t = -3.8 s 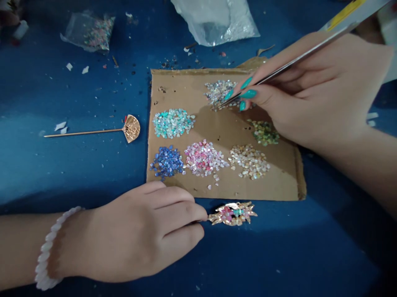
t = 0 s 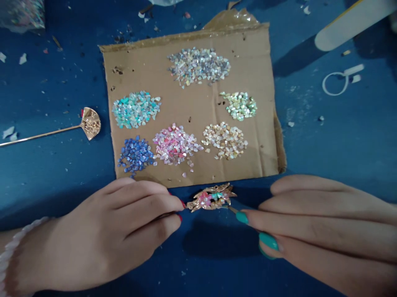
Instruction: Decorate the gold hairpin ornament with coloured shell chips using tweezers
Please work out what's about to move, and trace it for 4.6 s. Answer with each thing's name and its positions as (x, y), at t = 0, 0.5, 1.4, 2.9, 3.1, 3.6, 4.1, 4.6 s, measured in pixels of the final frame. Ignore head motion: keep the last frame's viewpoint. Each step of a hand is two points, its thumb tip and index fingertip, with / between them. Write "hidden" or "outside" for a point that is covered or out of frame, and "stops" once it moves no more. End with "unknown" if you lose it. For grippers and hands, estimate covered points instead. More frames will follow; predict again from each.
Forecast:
metal tweezers: (236, 211) (263, 213) (336, 130) (335, 129) (339, 132) (355, 134) (337, 118) (297, 79)
left hand: (168, 225)/(180, 222) (168, 226)/(178, 224) (162, 222)/(178, 220) (161, 224)/(177, 218) stops
right hand: (279, 255)/(260, 260) (262, 234)/(260, 228) (284, 133)/(298, 122) (284, 134)/(294, 136) (289, 137)/(299, 141) (296, 141)/(314, 142) (290, 120)/(291, 122) (267, 87)/(278, 75)

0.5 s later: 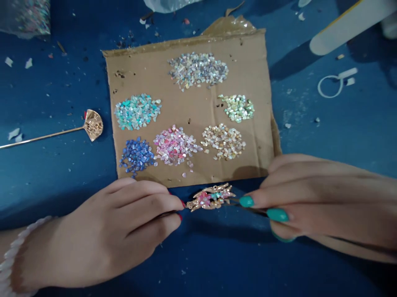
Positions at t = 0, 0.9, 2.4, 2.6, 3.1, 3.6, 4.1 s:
metal tweezers: (261, 212) (328, 132) (328, 131) (332, 133) (346, 136) (329, 121) (291, 83)
left hand: (168, 224)/(179, 223) (163, 220)/(178, 219) (162, 223)/(177, 218) stops
right hand: (260, 232)/(258, 227) (280, 135)/(292, 124) (280, 135)/(289, 138) (285, 139)/(294, 142) (291, 142)/(307, 143) (286, 123)/(286, 124) (264, 90)/(274, 79)

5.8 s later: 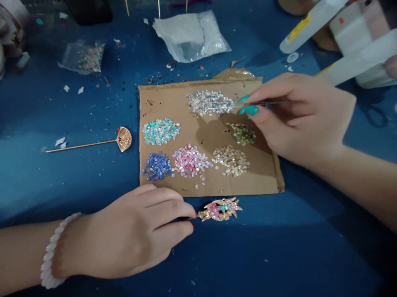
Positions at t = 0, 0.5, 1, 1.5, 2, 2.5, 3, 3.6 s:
metal tweezers: (267, 102) (250, 112) (250, 112) (248, 111) (247, 113) (251, 119) (267, 128) (261, 100)
right hand: (246, 108)/(239, 109) (245, 113)/(241, 116) (245, 113)/(240, 117) (241, 114)/(237, 115) (242, 115)/(236, 118) (249, 121)/(242, 126) (260, 129)/(256, 134) (250, 106)/(251, 102)

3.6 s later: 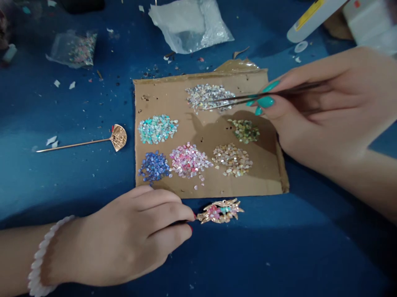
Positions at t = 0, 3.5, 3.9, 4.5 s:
metal tweezers: (267, 93) hidden (268, 127) hidden

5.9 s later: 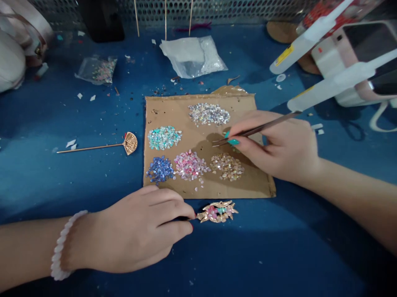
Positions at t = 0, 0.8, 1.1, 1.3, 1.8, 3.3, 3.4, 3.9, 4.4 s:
metal tweezers: (257, 129) (258, 130) (260, 130) (261, 128) (262, 130) (286, 243) (286, 243) (287, 250) (286, 252)
right hand: (232, 136)/(227, 141) (227, 135)/(229, 142) (227, 136)/(228, 143) (228, 135)/(227, 141) (229, 135)/(230, 144) (269, 242)/(258, 238) (269, 244)/(258, 237) (270, 245)/(257, 241) (271, 249)/(258, 244)

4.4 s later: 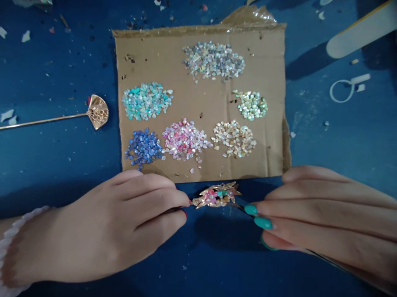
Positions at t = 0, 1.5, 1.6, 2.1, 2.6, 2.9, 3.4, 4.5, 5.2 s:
metal tweezers: (301, 246) hidden (368, 139) (299, 53) (295, 47) (295, 47) (295, 51) (293, 58) (292, 61)
left hand: (165, 221)/(183, 221) (170, 222)/(181, 222) (169, 221)/(183, 222) (171, 220)/(181, 223) (174, 222)/(181, 224) (173, 223)/(181, 223) (170, 221)/(182, 223) (166, 219)/(184, 223) (167, 221)/(181, 223)

